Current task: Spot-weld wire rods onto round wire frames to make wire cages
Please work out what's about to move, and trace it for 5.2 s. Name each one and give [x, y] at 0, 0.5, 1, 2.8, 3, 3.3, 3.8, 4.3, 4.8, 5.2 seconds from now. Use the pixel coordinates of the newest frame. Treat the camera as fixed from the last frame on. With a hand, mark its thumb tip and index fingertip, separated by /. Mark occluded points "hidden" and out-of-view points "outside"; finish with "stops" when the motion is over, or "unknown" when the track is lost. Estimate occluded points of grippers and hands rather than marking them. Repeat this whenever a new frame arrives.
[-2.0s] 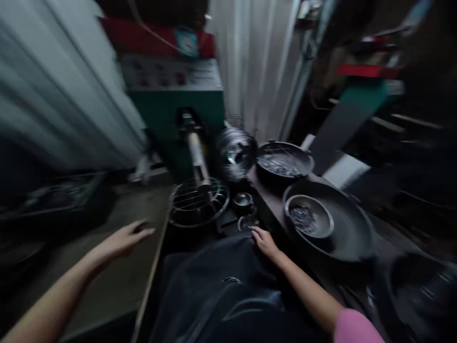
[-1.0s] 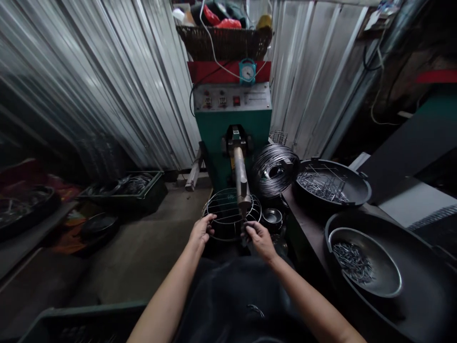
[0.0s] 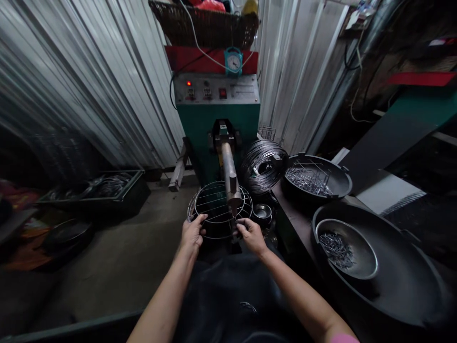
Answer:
left hand: [207, 214]/[199, 216] [195, 213]/[196, 221] [205, 281]/[203, 272] [201, 215]/[194, 215] [202, 219]/[193, 219] [208, 219]/[197, 218] [207, 219]/[194, 217] [207, 217]/[195, 216] [207, 214]/[198, 216] [207, 216]/[198, 219]
right hand: [237, 225]/[235, 224] [244, 238]/[242, 232] [248, 305]/[244, 307] [275, 272]/[270, 268] [264, 263]/[266, 263] [241, 235]/[238, 232] [238, 232]/[235, 231] [238, 229]/[236, 228] [238, 224]/[236, 224] [248, 222]/[245, 219]

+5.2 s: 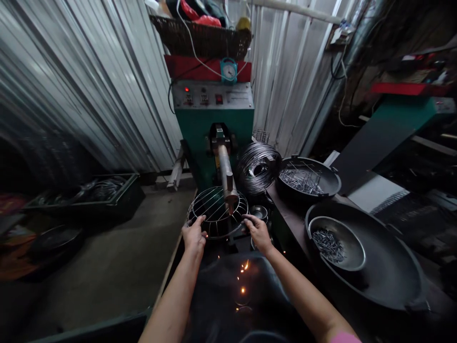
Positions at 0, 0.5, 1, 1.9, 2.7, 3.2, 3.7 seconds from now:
left hand: [204, 214]/[195, 218] [199, 215]/[194, 219] [205, 216]/[194, 221] [207, 213]/[197, 214] [200, 208]/[186, 208] [224, 208]/[218, 201] [221, 214]/[219, 204]
right hand: [244, 218]/[241, 216] [266, 266]/[261, 264] [232, 228]/[230, 228] [234, 223]/[232, 223] [246, 227]/[244, 220] [270, 261]/[266, 253] [268, 232]/[266, 230]

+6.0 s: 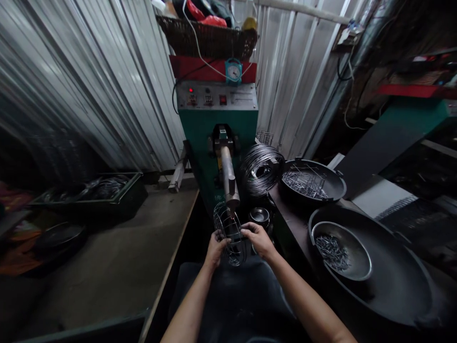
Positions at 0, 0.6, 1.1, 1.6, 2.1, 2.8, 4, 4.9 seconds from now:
right hand: [240, 230]/[239, 230] [240, 229]/[240, 229] [240, 228]/[239, 229] [241, 233]/[241, 232] [243, 243]/[242, 240] [246, 252]/[245, 252] [244, 236]/[243, 237] [245, 239]/[242, 237]

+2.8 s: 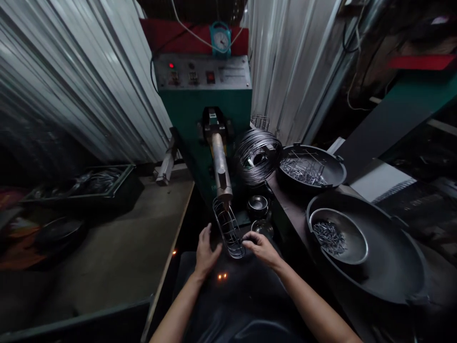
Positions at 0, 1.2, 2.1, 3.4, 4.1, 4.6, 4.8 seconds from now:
round wire cage: [228, 227] [230, 227] [230, 229] [227, 228] [218, 223] [224, 225] [224, 223]
long-nose pliers: hidden hidden hidden hidden outside [384, 341] [353, 322]
left hand: [221, 239]/[212, 223] [230, 235]/[224, 220] [229, 230]/[220, 216] [226, 223]/[216, 218] [225, 227]/[206, 224] [225, 225]/[213, 223] [225, 223]/[212, 222]
right hand: [242, 242]/[242, 242] [240, 226]/[239, 227] [242, 230]/[239, 227] [242, 220]/[242, 219] outside outside/[378, 339] unknown

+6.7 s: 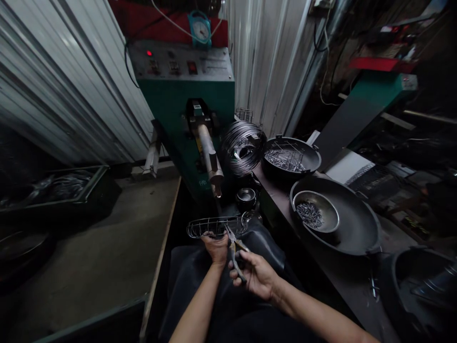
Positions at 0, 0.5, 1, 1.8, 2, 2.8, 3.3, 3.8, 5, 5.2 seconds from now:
round wire cage: [217, 228] [213, 217] [221, 215] [225, 211] [224, 213] [225, 214] [224, 214] stops
long-nose pliers: [236, 252] [296, 265] [326, 255] hidden hidden hidden hidden hidden hidden hidden
left hand: [225, 232]/[211, 234] [219, 222]/[206, 217] [218, 216]/[209, 206] [219, 211]/[214, 199] [219, 210]/[213, 197] [217, 204]/[216, 201] unknown
right hand: [240, 251]/[236, 257] [292, 267]/[290, 271] [318, 256]/[317, 256] [228, 202]/[229, 205] [230, 205]/[231, 207] [223, 196]/[226, 198] [229, 203]/[232, 205] [229, 202]/[232, 204] [228, 205]/[230, 206] [229, 206]/[230, 206]

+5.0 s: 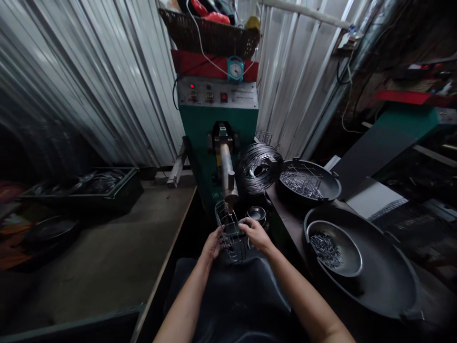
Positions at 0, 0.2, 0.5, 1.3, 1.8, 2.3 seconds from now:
left hand: [223, 225]/[225, 228] [221, 225]/[224, 227] [223, 245]/[222, 227] [226, 238]/[228, 230] stops
right hand: [237, 224]/[238, 226] [238, 225]/[238, 226] [243, 245]/[243, 243] [241, 235]/[242, 236] [239, 227]/[240, 228] [239, 233]/[241, 233]

